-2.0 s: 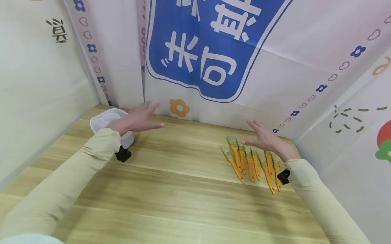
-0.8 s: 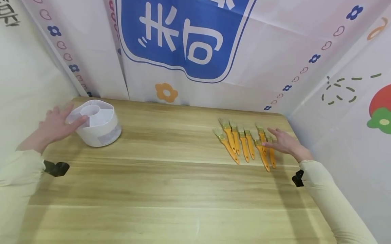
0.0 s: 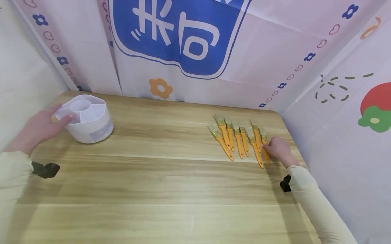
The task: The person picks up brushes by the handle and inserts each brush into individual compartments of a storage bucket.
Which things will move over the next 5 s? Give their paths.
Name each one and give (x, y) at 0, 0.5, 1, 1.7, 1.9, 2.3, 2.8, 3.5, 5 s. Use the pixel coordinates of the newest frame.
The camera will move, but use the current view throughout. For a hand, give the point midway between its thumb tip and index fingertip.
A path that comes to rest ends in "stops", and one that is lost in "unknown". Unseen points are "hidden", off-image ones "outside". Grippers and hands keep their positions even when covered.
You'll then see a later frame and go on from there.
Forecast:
white round compartment storage bucket: (87, 119) (86, 119) (85, 119) (101, 122) (108, 122) (129, 125) (161, 134) (171, 137) (172, 136)
left hand: (61, 108) (56, 109) (54, 110) (72, 113) (81, 113) (104, 114) (140, 121) (151, 121) (160, 131)

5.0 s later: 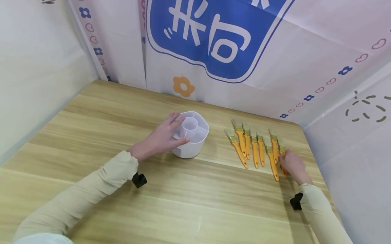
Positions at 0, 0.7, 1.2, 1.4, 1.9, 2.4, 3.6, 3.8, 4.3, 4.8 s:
orange-handled paintbrush: (283, 159) (283, 159) (283, 158) (283, 158) (284, 157) (286, 152) (289, 145) (287, 144) (283, 143) (277, 141)
right hand: (277, 157) (276, 160) (277, 159) (277, 159) (279, 158) (279, 156) (283, 148) (281, 147) (278, 145) (271, 144)

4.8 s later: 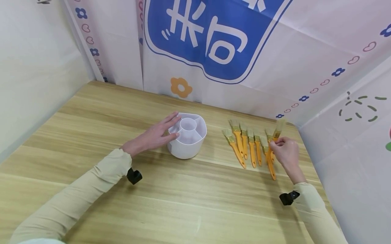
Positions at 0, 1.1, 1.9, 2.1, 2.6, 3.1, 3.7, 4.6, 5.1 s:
orange-handled paintbrush: (274, 141) (260, 139) (253, 138) (250, 138) (243, 137) (238, 137) (228, 135) (215, 134) (210, 132)
right hand: (268, 143) (253, 142) (246, 141) (244, 141) (237, 140) (231, 140) (222, 139) (209, 137) (204, 136)

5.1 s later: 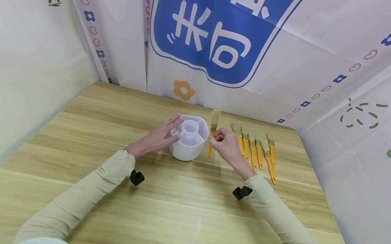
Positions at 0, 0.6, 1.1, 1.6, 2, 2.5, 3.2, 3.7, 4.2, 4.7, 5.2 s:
orange-handled paintbrush: (212, 134) (208, 128) (205, 117) (191, 126) (187, 134) (187, 134) (185, 135) stops
right hand: (206, 138) (202, 133) (197, 124) (187, 133) (182, 139) (180, 144) (182, 142) (208, 135) (230, 142) (234, 147) (230, 149)

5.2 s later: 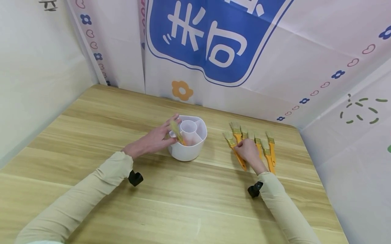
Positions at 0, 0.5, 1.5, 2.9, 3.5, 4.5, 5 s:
orange-handled paintbrush: (235, 149) (234, 149) (233, 145) (219, 134) (213, 133) (205, 125) (200, 122)
right hand: (230, 149) (227, 150) (227, 145) (213, 135) (207, 134) (198, 129) (193, 125)

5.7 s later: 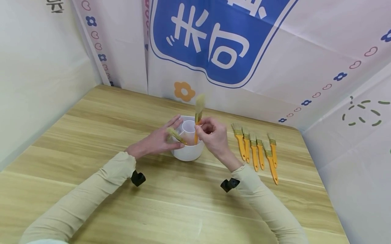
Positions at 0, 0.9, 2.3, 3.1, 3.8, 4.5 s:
orange-handled paintbrush: (198, 121) (188, 135) stops
right hand: (192, 127) (185, 138) (200, 134) (227, 139) (235, 143) (234, 140)

